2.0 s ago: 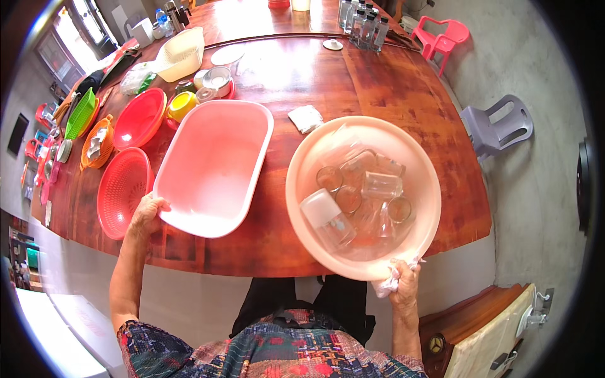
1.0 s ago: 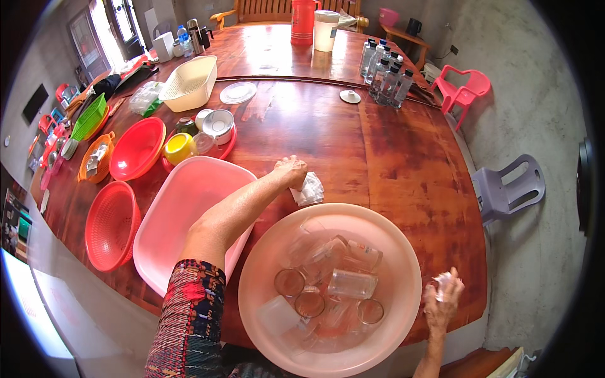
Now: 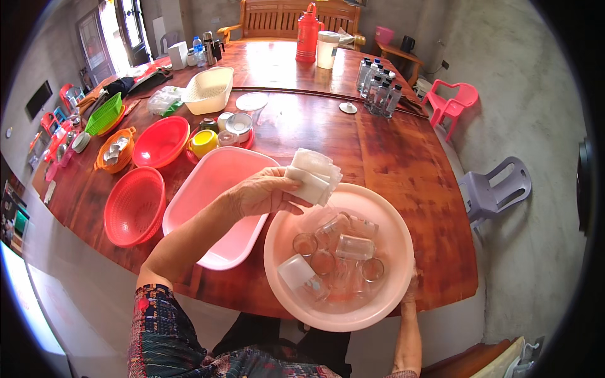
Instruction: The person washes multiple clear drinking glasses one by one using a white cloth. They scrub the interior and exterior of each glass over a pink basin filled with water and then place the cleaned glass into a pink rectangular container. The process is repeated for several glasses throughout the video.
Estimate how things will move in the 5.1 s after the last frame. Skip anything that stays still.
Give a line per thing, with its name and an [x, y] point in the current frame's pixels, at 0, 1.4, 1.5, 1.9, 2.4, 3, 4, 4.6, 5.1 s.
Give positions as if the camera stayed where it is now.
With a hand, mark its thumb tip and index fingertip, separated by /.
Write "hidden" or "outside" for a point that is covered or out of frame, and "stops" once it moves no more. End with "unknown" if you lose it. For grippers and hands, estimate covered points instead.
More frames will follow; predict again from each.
small white washing cloth: [314, 176] hidden hidden hidden [345, 274] [329, 299] [349, 230] [350, 234] [328, 296]
frosted drinking glass: [302, 277] [314, 287] [317, 282] [318, 261] [318, 264] [329, 270] [333, 256] [333, 250] [329, 245]
left hand: [298, 180]/[312, 178] [299, 296]/[326, 274] [301, 290]/[326, 267] [304, 270]/[324, 242] [316, 278]/[329, 245] [318, 279]/[335, 251] [327, 224]/[344, 228] [335, 224]/[344, 223] [326, 220]/[339, 222]
right hand: [393, 271]/[398, 256] [335, 289]/[343, 283] [336, 285]/[344, 280] [330, 301]/[335, 296] [350, 274]/[350, 270] [339, 299]/[336, 297] [353, 246]/[354, 232] [352, 262]/[352, 245] [335, 302]/[336, 302]

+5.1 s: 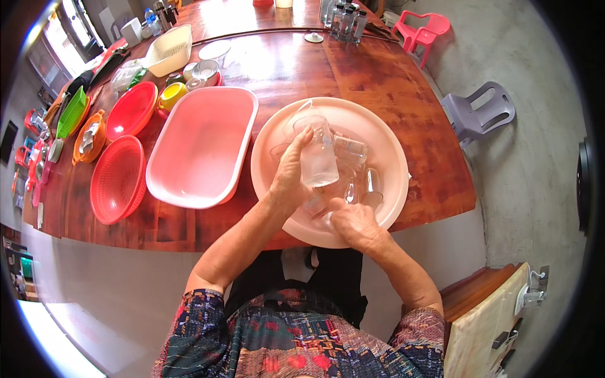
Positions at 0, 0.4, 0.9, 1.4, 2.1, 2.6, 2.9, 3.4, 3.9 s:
small white washing cloth: [327, 218] [335, 199] [335, 141] [338, 152] [348, 164] [332, 153] [338, 154] [345, 150] [324, 220]
frosted drinking glass: [317, 153] [307, 154] [321, 153] [325, 160] [337, 169] [331, 175] [324, 158] [328, 155] [308, 159]
left hand: [308, 128]/[323, 132] [293, 131]/[309, 135] [311, 133]/[324, 138] [346, 180]/[335, 141] [336, 186]/[333, 155] [338, 192]/[336, 160] [334, 170]/[330, 124] [338, 189]/[329, 138] [309, 149]/[308, 143]
right hand: [336, 221]/[337, 222] [343, 200]/[342, 195] [341, 161]/[336, 139] [352, 153]/[341, 145] [364, 156]/[355, 150] [345, 166]/[340, 153] [331, 193]/[326, 171] [358, 149]/[344, 148] [335, 228]/[337, 229]

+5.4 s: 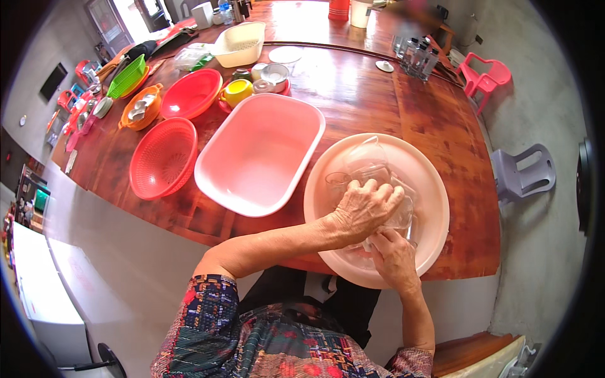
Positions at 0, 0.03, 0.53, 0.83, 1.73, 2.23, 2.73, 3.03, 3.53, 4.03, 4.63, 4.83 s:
round peach plastic basin: [376, 210] [376, 210] [376, 210] [376, 210] [370, 220] stops
small white washing cloth: [369, 245] [368, 245] [373, 241] [373, 242] [363, 263] [366, 262] [370, 262] [368, 237] [377, 227] [384, 214] [379, 218] [346, 260]
frosted drinking glass: [395, 212] [396, 212] [274, 133] [257, 146] [262, 143] stops
clear glass with orange logo: hidden hidden [351, 234] [351, 234] [351, 234] [352, 251] [350, 249] [354, 244] [362, 235] [371, 223] [362, 201] [358, 197]
left hand: [385, 218]/[393, 187] [385, 220]/[394, 189] [289, 134]/[267, 121] [275, 139]/[250, 129] [310, 275]/[321, 267] [338, 257]/[346, 253] [347, 263]/[352, 247] [373, 255]/[376, 227] [375, 245]/[384, 215] [375, 213]/[383, 197] [362, 182]/[373, 184] [356, 175]/[365, 179]
right hand: [378, 243]/[374, 234] [377, 243]/[374, 235] [380, 246]/[380, 233] [381, 249]/[381, 235] [369, 265]/[371, 264] [365, 273]/[366, 275] [379, 267]/[381, 264] [371, 249]/[376, 241] [380, 230]/[384, 218] [381, 227]/[390, 221] [384, 225]/[388, 219] [359, 257]/[360, 256]

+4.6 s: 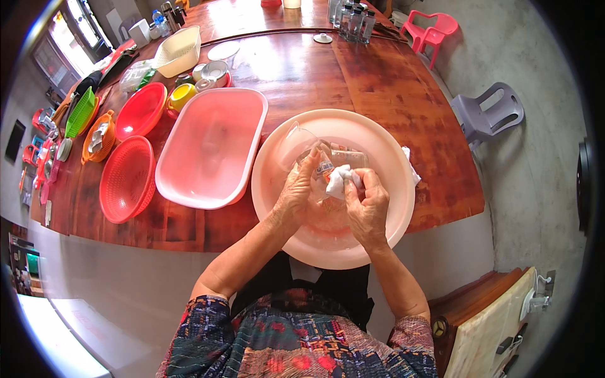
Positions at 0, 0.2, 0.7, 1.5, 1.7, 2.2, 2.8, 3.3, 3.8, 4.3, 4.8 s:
small white washing cloth: [341, 180] [322, 231] [342, 182] [332, 169] [337, 183] [319, 232] [346, 155] [349, 155] [367, 158] [354, 182] [345, 204]
clear glass with orange logo: [320, 168] [316, 165] [314, 153] [334, 155] [328, 156] [313, 151] [330, 169] [334, 170] [342, 161] [330, 165] [330, 213]
left hand: [314, 148]/[328, 149] [306, 143]/[318, 145] [293, 142]/[324, 144] [312, 141]/[330, 142] [309, 141]/[324, 143] [309, 140]/[310, 135] [323, 148]/[326, 146] [334, 151]/[338, 149] [338, 153]/[339, 146] [342, 178]/[328, 154] [334, 208]/[351, 195]
right hand: [348, 186]/[351, 179] [334, 225]/[335, 224] [342, 190]/[345, 179] [342, 178]/[344, 172] [338, 193]/[338, 184] [329, 231]/[329, 226] [351, 163]/[351, 154] [355, 162]/[356, 160] [359, 167]/[365, 166] [351, 181]/[346, 168] [359, 210]/[355, 207]

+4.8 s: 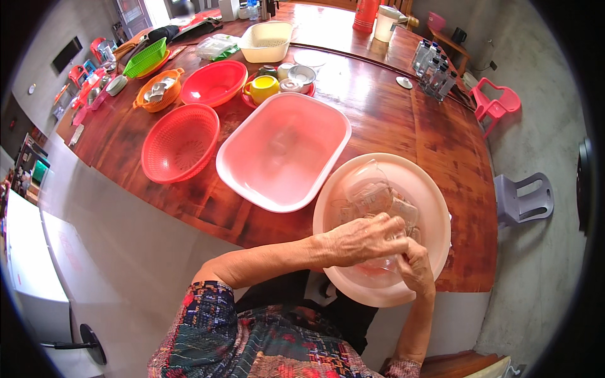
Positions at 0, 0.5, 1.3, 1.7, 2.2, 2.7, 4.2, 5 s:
small white washing cloth: [389, 247] [374, 259] [349, 263] [358, 271] [382, 226] [383, 223] [384, 247] [401, 210]
clear glass with orange logo: [388, 253] [315, 127] [316, 148] [317, 159] stops
clear glass with orange and blue print: hidden [370, 225] [370, 225] [367, 219] [375, 239] [374, 235] [375, 218] [386, 236]
left hand: [383, 249]/[403, 242] [328, 137]/[303, 120] [356, 189]/[353, 177] [361, 233]/[363, 230] [386, 242]/[385, 236] [389, 240]/[388, 236] [371, 199]/[376, 203] [389, 209]/[394, 217]
right hand: [397, 256]/[394, 252] [385, 264]/[385, 261] [356, 274]/[356, 270] [363, 273]/[361, 272] [389, 240]/[395, 224] [388, 243]/[393, 226] [384, 253]/[392, 236] [410, 214]/[412, 203]

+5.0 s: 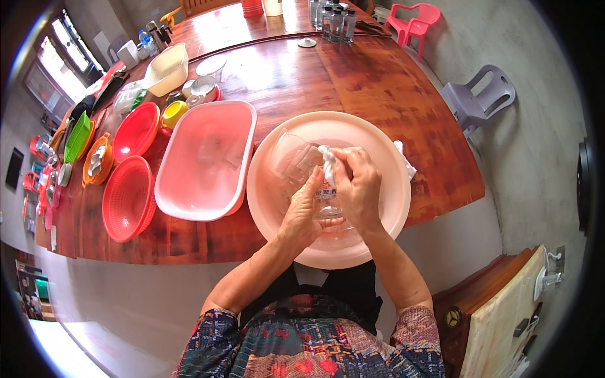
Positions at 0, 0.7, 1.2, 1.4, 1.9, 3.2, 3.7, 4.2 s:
small white washing cloth: [328, 163] [319, 189] [311, 210] [324, 184] [329, 171] [327, 201] [336, 204] [301, 211]
clear glass with orange and blue print: [326, 195] [309, 177] [313, 180] [313, 171] [319, 182] [318, 190] [207, 163] [204, 186]
left hand: [315, 168]/[331, 172] [288, 154]/[308, 160] [296, 162]/[314, 168] [314, 168]/[317, 167] [323, 203]/[315, 172] [318, 204]/[306, 173] [214, 168]/[195, 163] [212, 186]/[192, 177]
right hand: [339, 163]/[335, 151] [288, 234]/[290, 229] [319, 212]/[318, 199] [335, 181]/[331, 173] [348, 187]/[338, 180] [345, 208]/[329, 200] [349, 204]/[336, 198] [318, 225]/[305, 208]

